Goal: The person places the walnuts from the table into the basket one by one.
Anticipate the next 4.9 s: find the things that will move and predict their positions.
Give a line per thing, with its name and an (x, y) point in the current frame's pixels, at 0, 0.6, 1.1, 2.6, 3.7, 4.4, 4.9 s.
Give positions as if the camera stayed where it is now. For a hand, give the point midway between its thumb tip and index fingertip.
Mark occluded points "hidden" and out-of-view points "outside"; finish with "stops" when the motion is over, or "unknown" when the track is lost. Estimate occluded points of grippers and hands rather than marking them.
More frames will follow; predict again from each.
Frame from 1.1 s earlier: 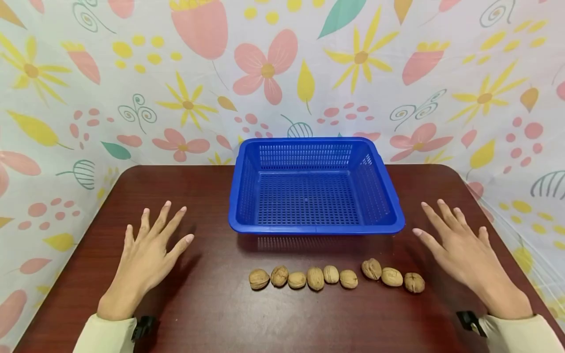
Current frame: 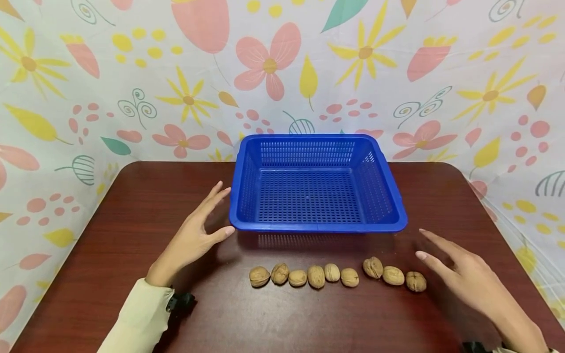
dark brown walnut: (416, 281) (416, 281) (415, 278) (308, 169) (265, 206) stops
left hand: (241, 209) (253, 208) stops
right hand: (428, 242) (424, 272) (421, 278) (315, 170) (272, 206) (271, 208) (303, 179)

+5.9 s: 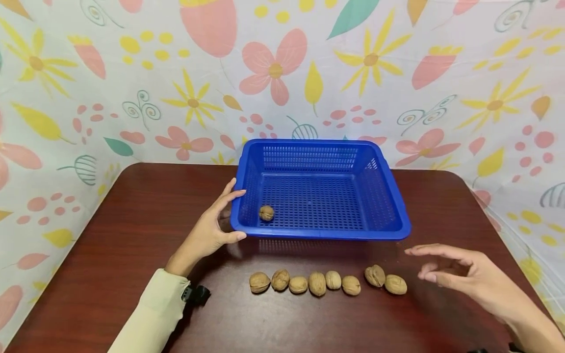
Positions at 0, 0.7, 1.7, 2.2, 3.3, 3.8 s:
light tan walnut: (395, 284) (393, 284) (397, 283) (396, 255) (285, 157) (268, 173)
right hand: (428, 262) (408, 276) (403, 280) (403, 253) (291, 154) (274, 170)

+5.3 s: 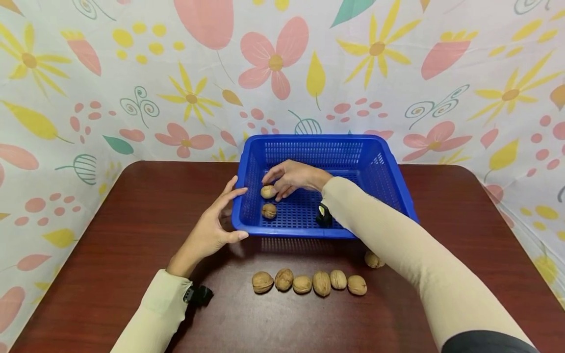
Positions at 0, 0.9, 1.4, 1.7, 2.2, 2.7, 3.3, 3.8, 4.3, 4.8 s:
large brown walnut: (374, 259) (374, 259) (374, 259) (374, 259) (374, 259) (368, 263) (356, 270) (359, 280) (361, 276) (338, 251)
right hand: (276, 186) (356, 174) (415, 236) (418, 268) (412, 270) (396, 273) (375, 272) (370, 279) (372, 274) (351, 248)

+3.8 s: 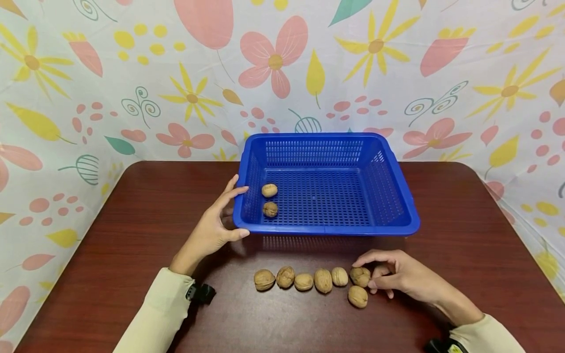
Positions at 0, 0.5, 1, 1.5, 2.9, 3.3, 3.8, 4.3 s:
large brown walnut: (360, 277) (362, 272) (339, 247) (295, 160) (270, 171) stops
right hand: (371, 276) (373, 270) (351, 244) (304, 158) (279, 168) (284, 163) (329, 160) (381, 232)

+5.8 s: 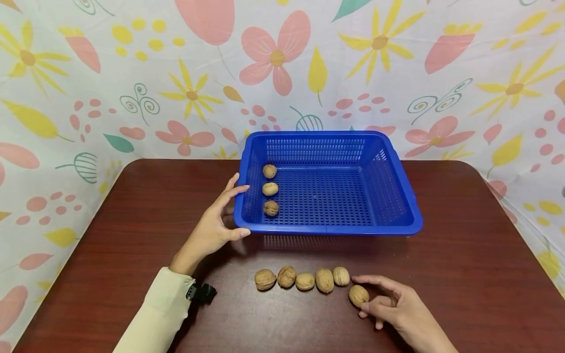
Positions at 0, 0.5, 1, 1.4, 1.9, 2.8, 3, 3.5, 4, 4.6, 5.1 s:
tan oval walnut: (359, 296) (360, 293) (371, 279) (376, 239) (345, 168) (300, 179) (295, 192) (293, 206) stops
right hand: (367, 292) (367, 291) (380, 276) (386, 236) (352, 164) (305, 177) (301, 189) (296, 203) (300, 192) (349, 185) (392, 246)

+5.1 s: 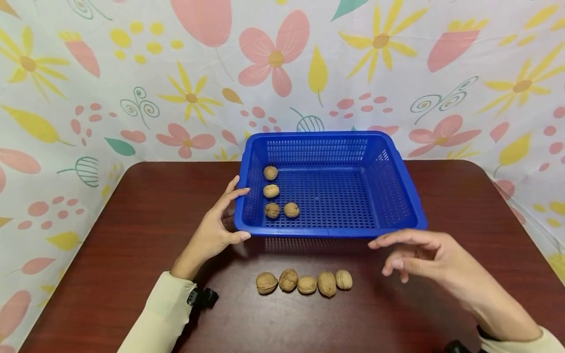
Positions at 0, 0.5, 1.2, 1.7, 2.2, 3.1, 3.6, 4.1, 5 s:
small pale walnut: (343, 279) (343, 279) (344, 280) (346, 282) (346, 269) (299, 152) (293, 170) (291, 186) (289, 189)
right hand: (395, 250) (373, 276) (350, 280) (353, 280) (354, 266) (308, 148) (300, 166) (299, 183) (306, 161)

